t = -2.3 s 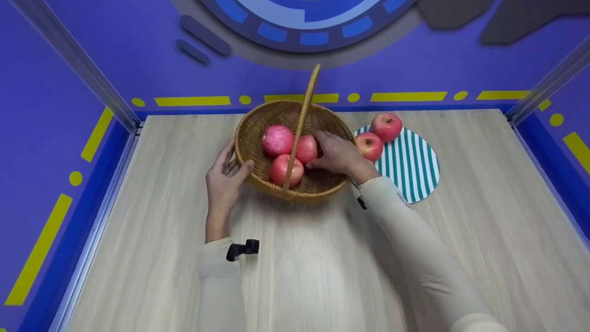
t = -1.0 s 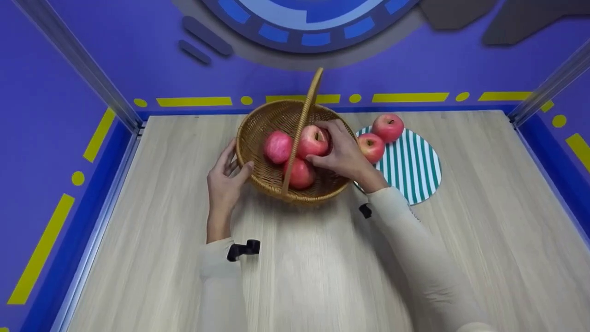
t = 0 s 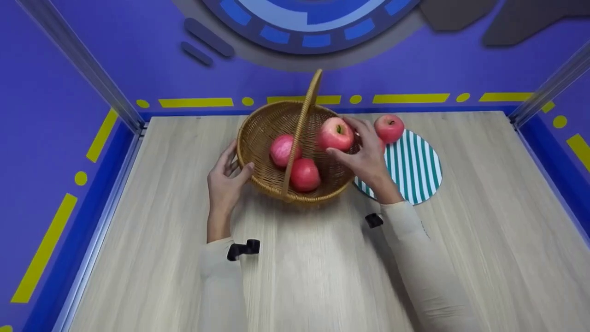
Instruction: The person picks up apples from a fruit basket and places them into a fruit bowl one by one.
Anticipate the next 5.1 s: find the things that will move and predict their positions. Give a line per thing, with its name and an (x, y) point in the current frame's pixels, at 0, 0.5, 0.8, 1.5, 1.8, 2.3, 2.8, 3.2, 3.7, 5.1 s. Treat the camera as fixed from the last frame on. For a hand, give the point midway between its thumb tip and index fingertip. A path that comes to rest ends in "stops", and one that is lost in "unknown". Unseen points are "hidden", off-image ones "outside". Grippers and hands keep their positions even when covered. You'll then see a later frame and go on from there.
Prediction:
red apple: (336, 136) (356, 137) (366, 136) (402, 131) (406, 135) (408, 141) (405, 147) (403, 150) stops
right hand: (338, 136) (360, 138) (369, 136) (406, 133) (408, 135) (410, 141) (407, 146) stops

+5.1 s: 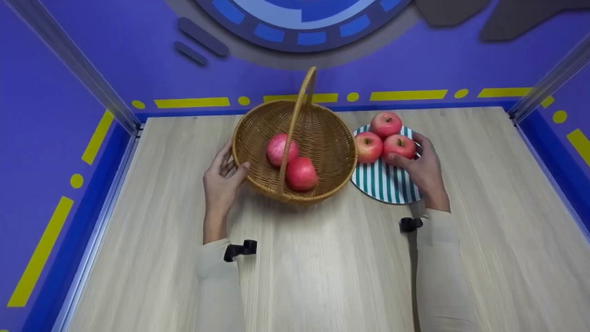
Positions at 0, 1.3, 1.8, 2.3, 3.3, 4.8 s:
right hand: (405, 146) (398, 143) (373, 149) (345, 156) (316, 168) (304, 176)

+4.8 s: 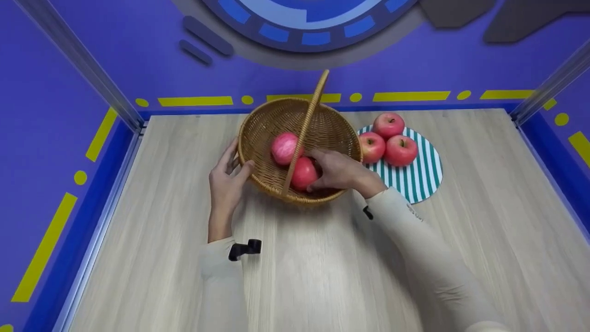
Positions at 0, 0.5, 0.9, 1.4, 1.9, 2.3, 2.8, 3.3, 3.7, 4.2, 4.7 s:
red apple: (303, 173) (307, 164) (309, 163) (310, 158) (322, 152) (334, 152) (343, 153) (369, 145) (395, 141) (415, 140) (429, 143)
right hand: (307, 175) (307, 167) (310, 164) (312, 159) (323, 155) (336, 154) (346, 154) (372, 145) (398, 142) (418, 141) (432, 142)

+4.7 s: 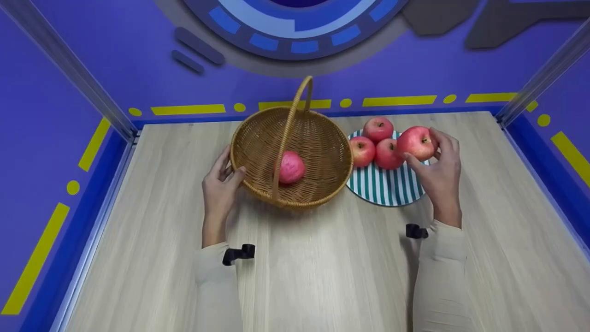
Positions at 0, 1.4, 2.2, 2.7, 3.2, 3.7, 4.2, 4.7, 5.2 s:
red apple: (416, 145) (427, 153) (425, 158) stops
right hand: (419, 145) (433, 153) (428, 158) (428, 160) (426, 159) (430, 158) (432, 151) (412, 148) (382, 149)

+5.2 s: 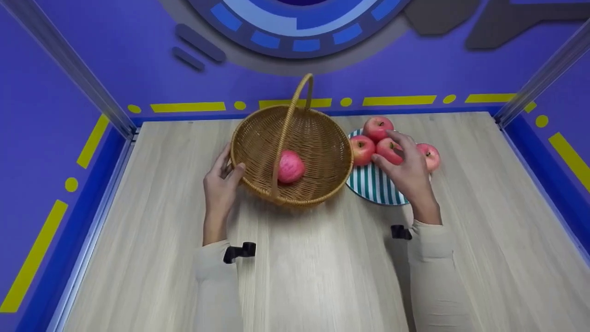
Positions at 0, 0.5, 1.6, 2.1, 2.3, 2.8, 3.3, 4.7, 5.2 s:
pinkish-red apple: (289, 167) (289, 167) (289, 167) (289, 167) (289, 167) (288, 170) (289, 169) (328, 158) (353, 153)
right hand: (382, 148) (352, 150) (305, 167) (298, 168) (298, 167) (297, 173) (294, 171) (330, 158) (356, 152)

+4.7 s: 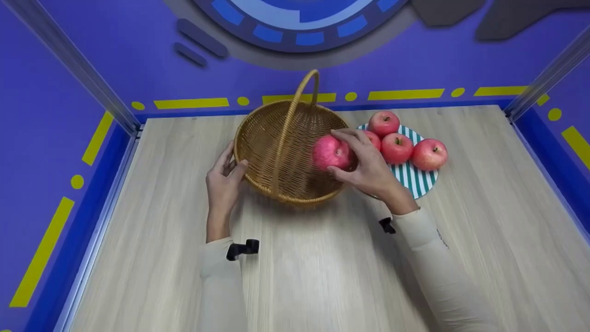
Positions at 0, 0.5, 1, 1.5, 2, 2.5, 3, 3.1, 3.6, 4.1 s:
pinkish-red apple: (331, 154) (357, 149) (380, 151) (391, 161) (395, 172) stops
left hand: (243, 154) (243, 154) (242, 154) (243, 154) (242, 155) (241, 155) (242, 155) (242, 155) (241, 153) (233, 141)
right hand: (334, 154) (360, 148) (386, 151) (395, 159) (400, 172) stops

